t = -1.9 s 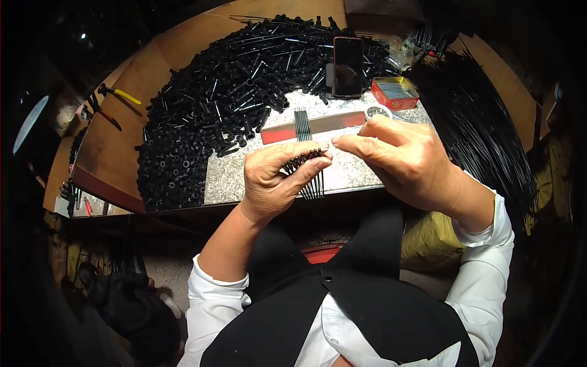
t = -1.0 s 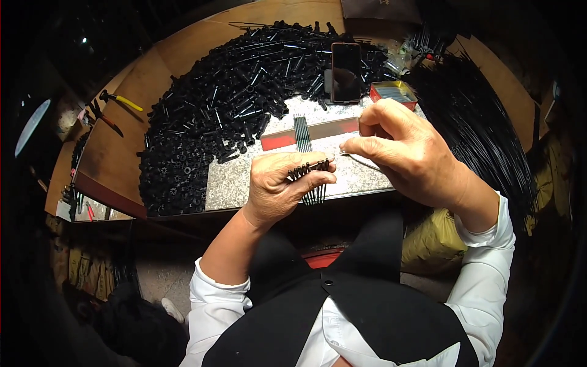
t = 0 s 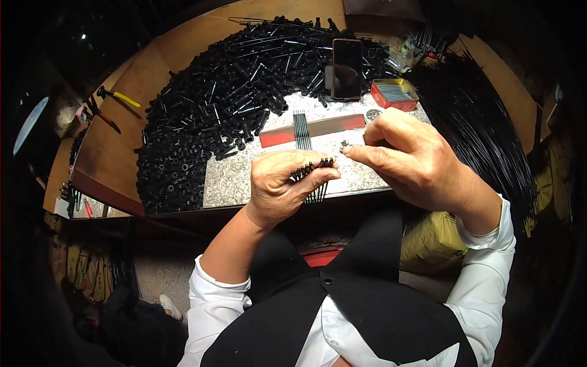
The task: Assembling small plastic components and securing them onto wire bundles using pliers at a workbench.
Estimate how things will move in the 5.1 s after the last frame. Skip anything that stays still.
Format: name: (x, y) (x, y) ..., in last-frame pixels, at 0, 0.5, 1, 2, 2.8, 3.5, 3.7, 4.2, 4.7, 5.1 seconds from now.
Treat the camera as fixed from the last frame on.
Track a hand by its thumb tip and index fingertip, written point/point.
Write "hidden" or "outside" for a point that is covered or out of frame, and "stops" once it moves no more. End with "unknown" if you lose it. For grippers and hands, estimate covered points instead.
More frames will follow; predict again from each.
bundle of black umbrella ribs: (310, 169) (310, 169) (312, 171) (320, 176) (348, 174) (306, 161) (302, 163) (357, 131) (313, 188) (341, 178)
left hand: (334, 174)/(328, 164) (335, 182)/(329, 162) (331, 177)/(330, 163) (347, 192)/(346, 170) (333, 210)/(335, 165) (301, 123)/(294, 140) (246, 143)/(261, 143) (297, 203)/(316, 199) (306, 157)/(297, 121) (333, 186)/(332, 146)
right hand: (373, 160)/(351, 149) (374, 157)/(351, 149) (374, 159)/(353, 150) (365, 173)/(343, 158) (386, 120)/(371, 115) unknown

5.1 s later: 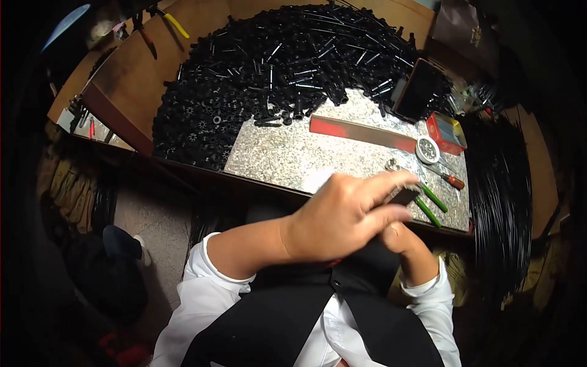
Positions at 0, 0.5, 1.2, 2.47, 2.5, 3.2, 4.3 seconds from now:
bundle of black umbrella ribs: (396, 202) (352, 217) (345, 220) (345, 217) (345, 218) (340, 218) (338, 217)
slim black plastic notched cap: hidden hidden hidden (329, 148) (329, 150) (332, 159) (337, 165)
left hand: (397, 211)/(414, 173) (273, 96)/(273, 92) (254, 89)/(254, 86) (328, 144)/(333, 132) (326, 146)/(332, 133) (329, 158)/(334, 142) (331, 162)/(340, 150)
right hand: (361, 224)/(349, 221) (350, 199)/(347, 201) (347, 197)/(343, 202) (347, 193)/(341, 200) (347, 193)/(340, 200) (342, 193)/(333, 201) (337, 194)/(331, 201)

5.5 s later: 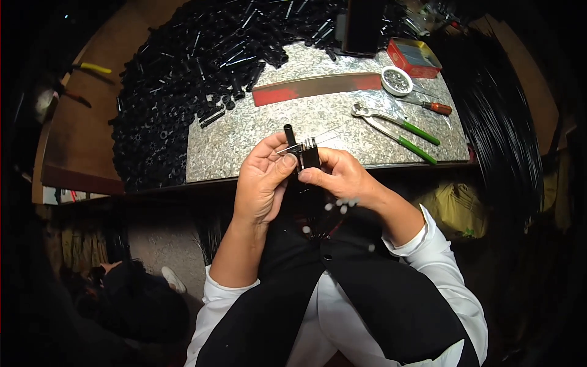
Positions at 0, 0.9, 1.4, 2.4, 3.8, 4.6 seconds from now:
bundle of black umbrella ribs: (311, 183) (312, 189) (306, 191) (319, 194) (308, 197) (311, 195)
slim black plastic notched cap: (292, 140) (290, 143) (285, 144) (309, 132) (309, 140) (309, 145)
wide black plastic runner sleeve: hidden hidden hidden hidden (316, 102) (299, 114)
left hand: (293, 156)/(297, 140) (281, 152)/(306, 140) (273, 153)/(297, 140) (295, 145)/(313, 130) (294, 153)/(321, 137) (298, 153)/(328, 154)
right hand: (301, 177)/(298, 173) (297, 175)/(311, 183) (295, 172)/(302, 184) (344, 148)/(354, 145) (328, 93)/(320, 83) (297, 115)/(293, 103)

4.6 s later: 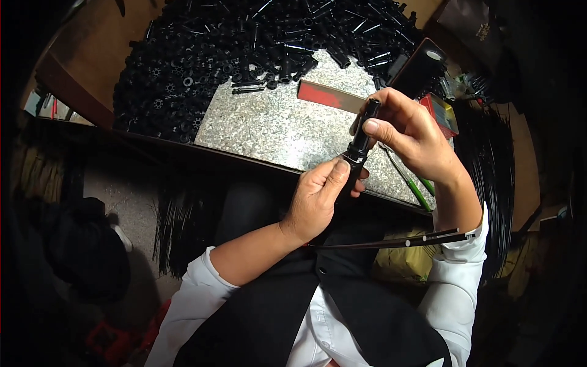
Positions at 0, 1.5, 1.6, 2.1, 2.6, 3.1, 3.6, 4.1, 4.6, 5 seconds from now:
bundle of black umbrella ribs: (338, 204) (329, 200) (324, 198) (323, 175) (312, 176) (304, 188) (305, 168) (290, 149) (267, 137) (265, 139)
wide black plastic runner sleeve: (365, 127) (349, 130) (343, 126) (330, 130) (311, 122) (310, 118) (304, 121) (305, 112) (285, 107) (282, 108)
left hand: (344, 160)/(364, 171) (330, 153)/(353, 158) (326, 151)/(350, 155) (319, 151)/(343, 140) (307, 154)/(328, 140) (299, 143)/(324, 140) (305, 149)/(328, 140) (267, 130)/(296, 124) (281, 138)/(282, 122) (287, 144)/(284, 125)
right hand: (366, 128)/(361, 114) (343, 167)/(345, 156) (340, 166)/(342, 152) (326, 171)/(322, 185) (326, 166)/(319, 185) (322, 164)/(315, 187) (322, 164)/(324, 183) (306, 153)/(317, 170) (291, 155)/(307, 170) (288, 158)/(307, 172)

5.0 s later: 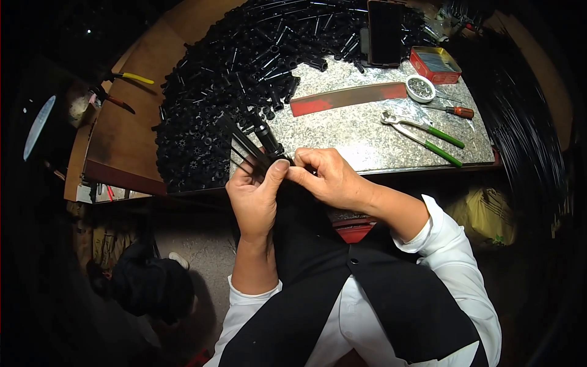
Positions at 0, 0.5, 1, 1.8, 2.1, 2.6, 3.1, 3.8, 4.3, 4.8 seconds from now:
bundle of black umbrella ribs: (263, 165) (256, 168) (257, 172) (258, 165) (258, 165) (252, 164) (248, 163) (238, 168) stops
wide black plastic runner sleeve: (265, 138) (259, 144) (262, 154) (256, 142) (256, 142) (252, 146) (245, 146) (234, 163) (238, 167) (247, 166)
left hand: (279, 162)/(272, 149) (273, 165)/(263, 153) (272, 176)/(268, 155) (271, 161)/(264, 146) (273, 162)/(263, 147) (271, 166)/(260, 152) (266, 168)/(256, 152) (263, 169)/(253, 160) (268, 170)/(259, 165) (277, 170)/(272, 165)
right hand: (288, 172)/(311, 176) (283, 177)/(306, 180) (285, 181)/(302, 184) (281, 168)/(289, 173) (283, 171)/(292, 171) (280, 171)/(289, 176) (274, 167)/(286, 173) (271, 183)/(281, 184) (275, 183)/(284, 184) (314, 181)/(317, 164)

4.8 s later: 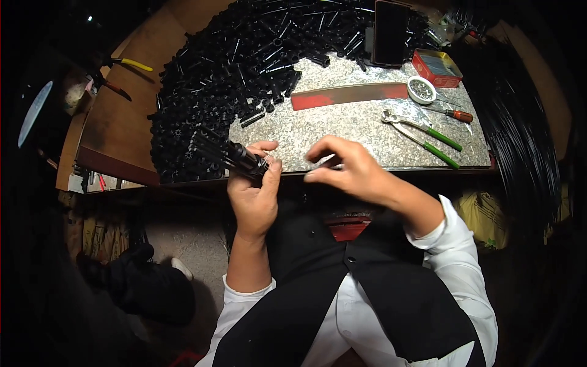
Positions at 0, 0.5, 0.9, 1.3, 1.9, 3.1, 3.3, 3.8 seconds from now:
bundle of black umbrella ribs: (234, 161) (234, 170) (252, 171) (246, 177) (247, 173) (253, 175) (245, 175) (277, 175)
wide black plastic runner sleeve: (244, 158) (235, 166) (260, 171) (253, 174) (255, 170) (263, 173) (261, 176) (287, 175)
green-handled pliers: (421, 137) (414, 132) (415, 115) (339, 143) (327, 171) (335, 186) (335, 186) (351, 188)
left hand: (275, 163)/(270, 158) (269, 163)/(261, 167) (290, 168)/(281, 170) (307, 197)/(274, 163) (300, 195)/(280, 160) (309, 208)/(294, 157) (294, 206)/(292, 159) (331, 213)/(298, 174)
right hand: (312, 176)/(314, 159) (423, 151)/(434, 142) (422, 140)/(427, 139) (376, 138)/(374, 119) (365, 169)/(375, 156) (360, 203)/(359, 191) (361, 203)/(359, 192) (388, 184)/(389, 166)

